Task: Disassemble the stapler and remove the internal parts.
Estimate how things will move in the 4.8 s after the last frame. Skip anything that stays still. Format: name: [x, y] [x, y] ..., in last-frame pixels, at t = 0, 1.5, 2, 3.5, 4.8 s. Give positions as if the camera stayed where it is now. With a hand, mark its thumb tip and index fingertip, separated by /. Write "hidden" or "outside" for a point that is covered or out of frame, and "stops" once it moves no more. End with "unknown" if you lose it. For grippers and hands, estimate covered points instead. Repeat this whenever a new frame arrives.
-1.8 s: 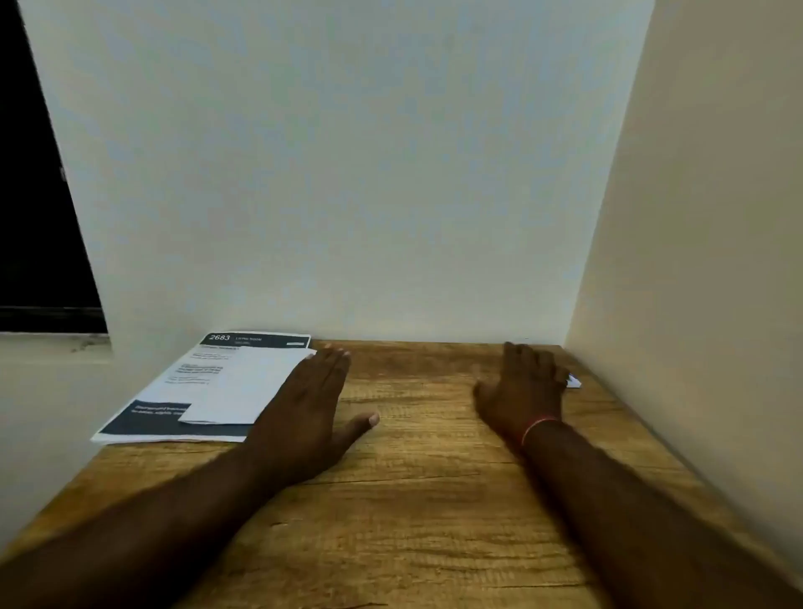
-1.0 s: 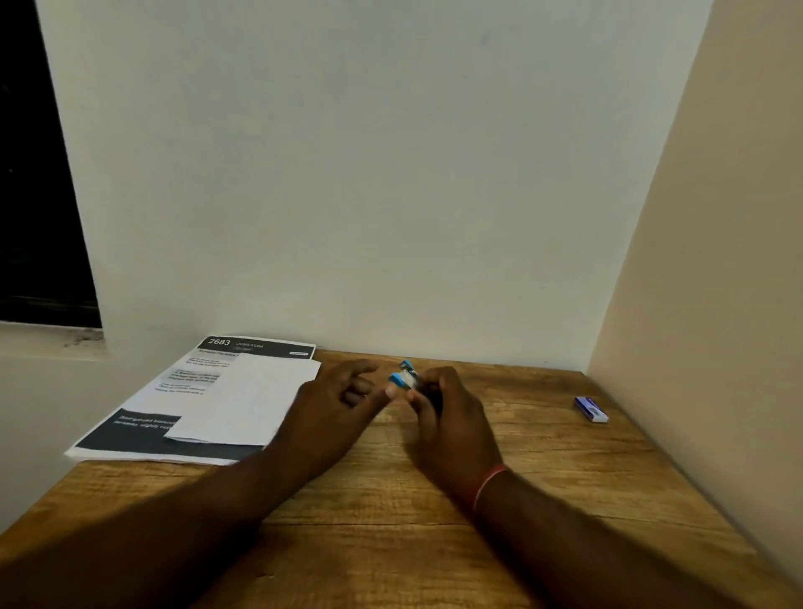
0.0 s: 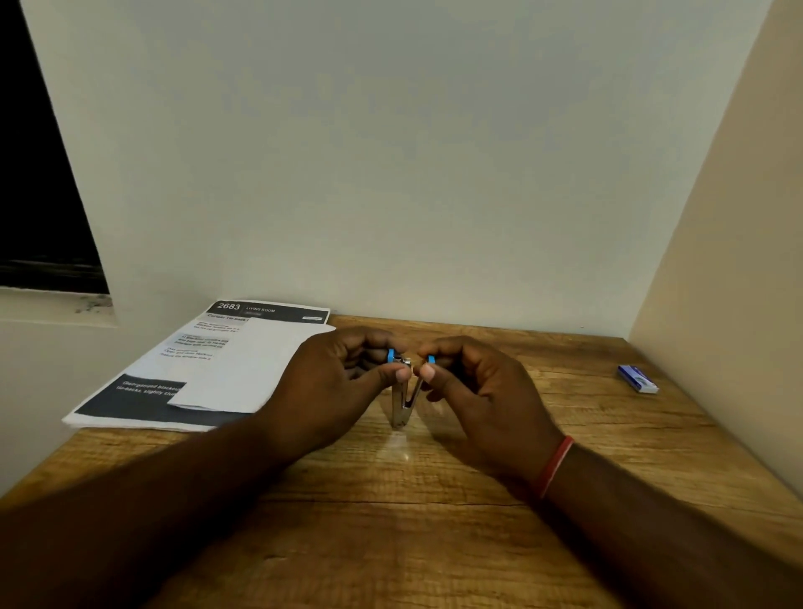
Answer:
small metal stapler with blue tips: [406, 390] [414, 410] [420, 408] [426, 404] [432, 397]
left hand: [406, 371]/[403, 343] [414, 386]/[409, 356] [421, 386]/[414, 357] [413, 429]/[436, 357] [423, 413]/[437, 368]
right hand: [428, 368]/[423, 354] [424, 379]/[415, 362] [422, 377]/[417, 376] [454, 366]/[444, 362] [451, 366]/[442, 365]

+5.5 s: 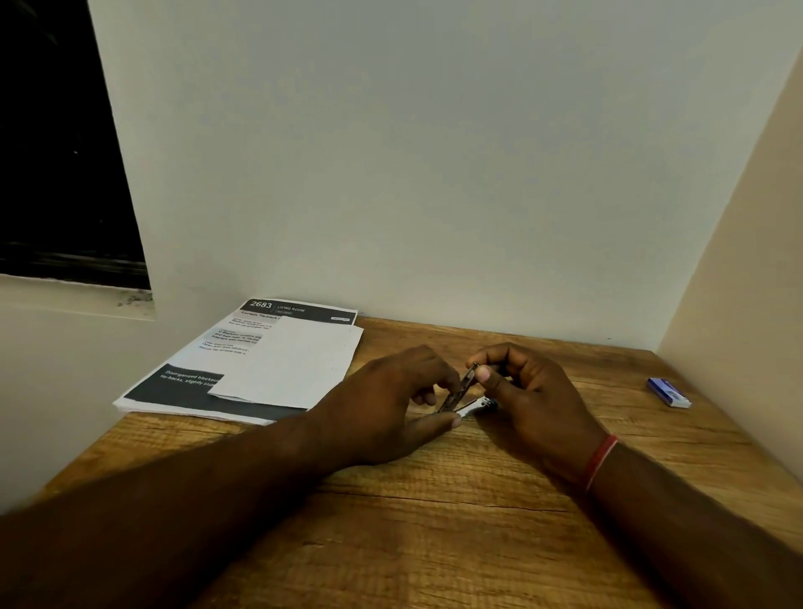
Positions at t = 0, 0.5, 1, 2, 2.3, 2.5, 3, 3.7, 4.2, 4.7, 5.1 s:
small metal stapler with blue tips: [459, 399] [458, 401] [446, 408] [435, 392] [437, 388] [433, 382] [439, 399] [438, 406] [429, 410] stops
left hand: [457, 419]/[457, 392] [446, 404]/[448, 396] [435, 397]/[420, 404] [440, 387]/[428, 396] [441, 391]/[432, 388] [436, 405]/[429, 379] [428, 408]/[435, 387] [417, 388]/[431, 388] [414, 388]/[426, 394] [412, 362]/[421, 355] [409, 357]/[419, 350]
right hand: [479, 369]/[470, 366] [479, 368]/[470, 367] [485, 366]/[474, 363] [488, 364]/[481, 358] [487, 368]/[479, 363] [483, 388]/[475, 378] [470, 405]/[468, 395] [479, 379]/[468, 392] [479, 370]/[472, 380] [439, 430]/[424, 421] [447, 431]/[440, 420]

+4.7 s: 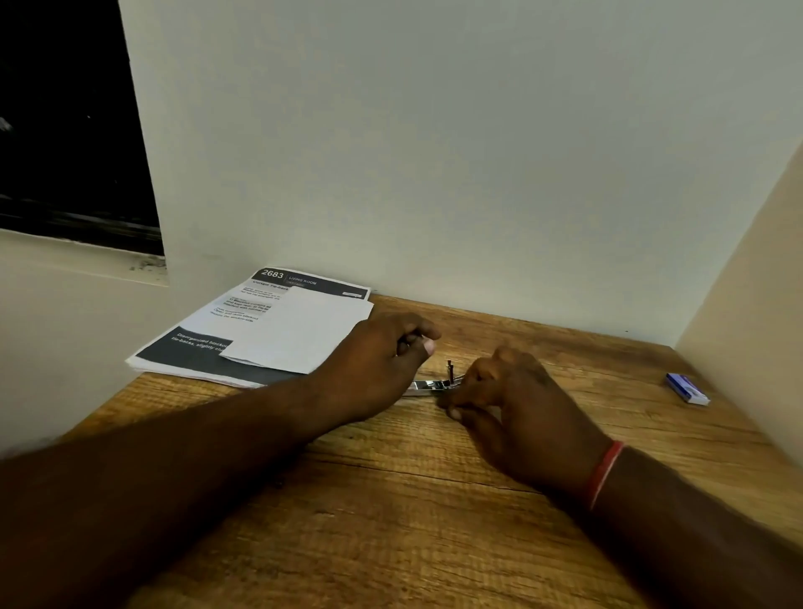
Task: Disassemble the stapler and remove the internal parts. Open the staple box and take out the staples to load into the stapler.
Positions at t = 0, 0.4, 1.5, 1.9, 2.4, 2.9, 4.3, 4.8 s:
small blue staple box: [688, 389] [688, 389] [658, 380] [485, 345] [478, 360] [467, 354] [435, 471] [433, 469]
short chunk of staples: [444, 404] [455, 406] [454, 433] stops
left hand: [427, 341]/[437, 335] [425, 336]/[435, 330] [430, 327]/[435, 316] [433, 309]/[426, 326] [459, 350]/[448, 359] [450, 341]/[439, 357] [418, 489]/[405, 451] unknown
right hand: [452, 410]/[437, 401] [460, 412]/[454, 401] [650, 382]/[674, 389] [488, 362]/[497, 336] [477, 374]/[484, 347] [482, 378]/[488, 332] [481, 463]/[473, 451] [483, 467]/[462, 455]

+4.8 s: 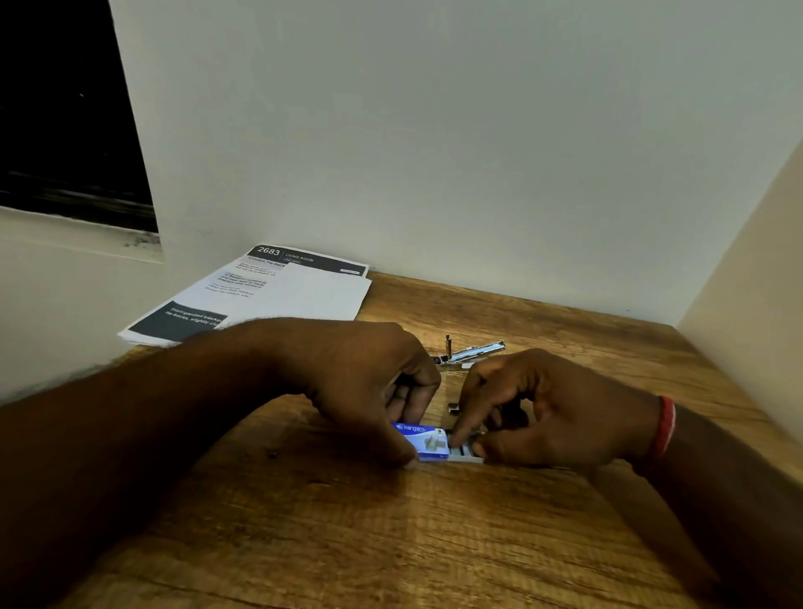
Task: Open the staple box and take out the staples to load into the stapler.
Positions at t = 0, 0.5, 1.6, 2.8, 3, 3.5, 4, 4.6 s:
long silver strip of staples: [463, 448] [463, 428] [467, 337] [458, 349] [460, 352] [460, 351] [464, 352] [470, 356]
right hand: [481, 440]/[459, 428] [476, 418]/[465, 413] [482, 345]/[479, 319] [470, 357]/[460, 348] [471, 356]/[464, 344] [470, 356]/[462, 335] [469, 354]/[460, 336] [463, 366]/[446, 349]

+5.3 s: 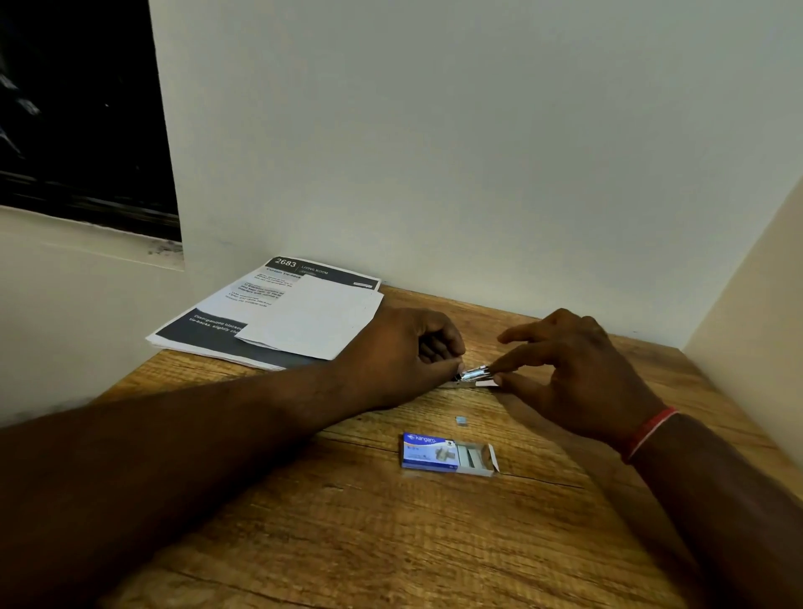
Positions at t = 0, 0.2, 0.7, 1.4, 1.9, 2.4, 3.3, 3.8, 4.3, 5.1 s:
short chunk of staples: [460, 419] [460, 419] [460, 419] [460, 419] [460, 419] [460, 419] [466, 418] [466, 414] [470, 449] hidden
left hand: [456, 366]/[458, 354] [459, 366]/[460, 352] [457, 366]/[455, 355] [459, 368]/[458, 356] [462, 369]/[474, 365] [461, 376]/[479, 367] [451, 358]/[449, 347] [436, 460]/[428, 422] [436, 460]/[426, 425] [424, 458]/[417, 418]
right hand: [494, 382]/[493, 371] [497, 385]/[492, 368] [493, 385]/[486, 370] [518, 379]/[509, 364] [497, 374]/[487, 369] [494, 377]/[489, 368] [473, 414]/[460, 394] [476, 413]/[468, 398] [480, 449]/[473, 438] [496, 450]/[486, 423]

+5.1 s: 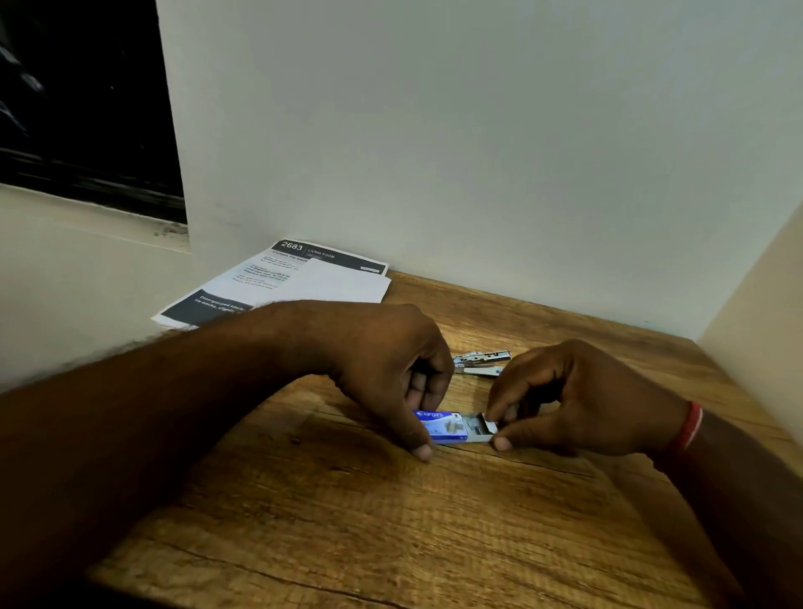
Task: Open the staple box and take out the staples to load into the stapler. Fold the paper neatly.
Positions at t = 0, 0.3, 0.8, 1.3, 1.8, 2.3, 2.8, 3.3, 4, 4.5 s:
small metal stapler with blue tips: [474, 363] [474, 363] [474, 363] [474, 363] [474, 363] [474, 363] [474, 363] [474, 363] [474, 363] [445, 352]
small blue staple box: [449, 428] [450, 423] [452, 419] [453, 419] [454, 420] [456, 416] [626, 328] [669, 370] [687, 374] [687, 374]
left hand: [428, 443]/[422, 403] [433, 437]/[426, 400] [439, 435]/[434, 399] [439, 430]/[431, 398] [442, 431]/[432, 400] [441, 431]/[428, 397] [457, 332]/[449, 319] [440, 320]/[432, 324] [351, 269]/[319, 259] [329, 303]/[280, 285]
right hand: [501, 438]/[491, 410] [497, 434]/[486, 406] [486, 431]/[479, 411] [492, 424]/[473, 396] [480, 417]/[470, 398] [472, 440]/[454, 393] [618, 340]/[631, 334] [659, 390]/[690, 385] [507, 376]/[507, 330] [475, 375]/[478, 321]

